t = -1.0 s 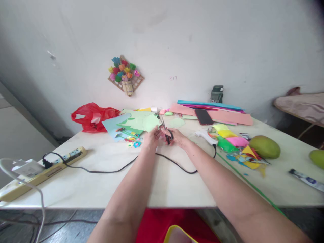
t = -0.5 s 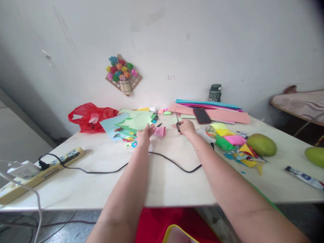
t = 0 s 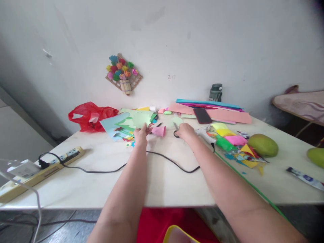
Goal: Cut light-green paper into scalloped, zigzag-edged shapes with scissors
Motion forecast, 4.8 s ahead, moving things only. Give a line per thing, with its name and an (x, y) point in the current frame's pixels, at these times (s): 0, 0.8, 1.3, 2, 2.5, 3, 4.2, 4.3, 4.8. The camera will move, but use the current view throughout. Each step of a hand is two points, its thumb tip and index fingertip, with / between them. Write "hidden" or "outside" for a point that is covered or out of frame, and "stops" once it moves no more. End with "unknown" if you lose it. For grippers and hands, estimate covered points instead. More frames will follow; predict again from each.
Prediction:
pink paper cone: (158, 132) (160, 127) (160, 122) (155, 129) (160, 127) hidden (158, 135) (161, 130) (164, 125)
light-green scalloped paper cutout: (141, 119) (136, 119) (139, 118) (140, 118) (153, 118) (160, 123) (171, 123) (175, 119) (174, 116)
left hand: (147, 122)/(146, 124) (142, 120)/(143, 124) (142, 120)/(142, 124) (139, 120)/(144, 124) (152, 122)/(151, 122) (159, 126)/(155, 128) (162, 126)/(165, 132) (165, 127)/(165, 133) (167, 131)/(162, 125)
right hand: (178, 133)/(179, 130) (166, 130)/(164, 132) (167, 125)/(166, 125) (162, 129)/(163, 129) (167, 126)/(166, 124) (167, 121)/(170, 125) (178, 120)/(179, 119) (182, 118)/(183, 117) (181, 117)/(181, 117)

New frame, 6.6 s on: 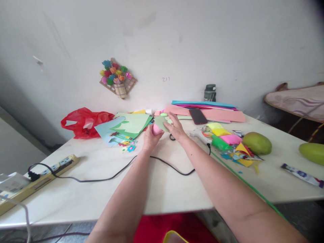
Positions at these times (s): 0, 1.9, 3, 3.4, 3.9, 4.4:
light-green scalloped paper cutout: (163, 122) (152, 123) (156, 132) (156, 131) (162, 129) (164, 126)
left hand: (163, 133)/(155, 126) (156, 130)/(151, 122) (155, 130)/(152, 121) (156, 132)/(153, 120) (161, 132)/(159, 125) (163, 134)/(157, 124)
right hand: (164, 123)/(165, 113) (148, 131)/(145, 117) (155, 124)/(156, 123) (156, 124)/(156, 123) (160, 122)/(160, 125) (163, 120)/(165, 120)

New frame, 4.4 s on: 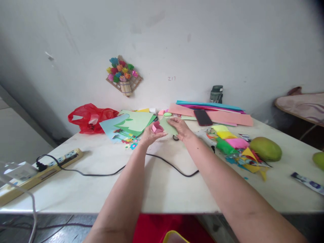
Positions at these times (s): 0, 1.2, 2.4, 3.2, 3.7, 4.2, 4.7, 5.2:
light-green scalloped paper cutout: (168, 126) (170, 122) (164, 145) (166, 143) (167, 143) stops
left hand: (167, 134)/(161, 123) (167, 133)/(159, 127) (159, 131)/(154, 125) (156, 130)/(153, 125) (156, 132)/(155, 121) (159, 132)/(154, 123) stops
right hand: (168, 120)/(169, 120) (173, 118)/(176, 115) (159, 136)/(155, 133) (157, 132)/(158, 134) (158, 133)/(159, 135) (160, 133)/(157, 132) stops

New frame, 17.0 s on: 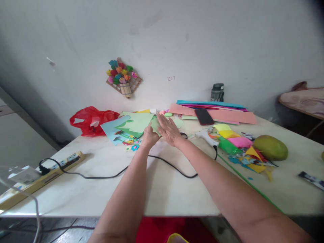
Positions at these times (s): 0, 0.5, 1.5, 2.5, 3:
light-green scalloped paper cutout: (156, 124) (156, 123) (166, 125) (166, 131) (175, 128)
right hand: (156, 127)/(156, 115) (158, 126)/(157, 114) (160, 130)/(160, 128) (166, 130)/(165, 129) (175, 127)/(176, 126)

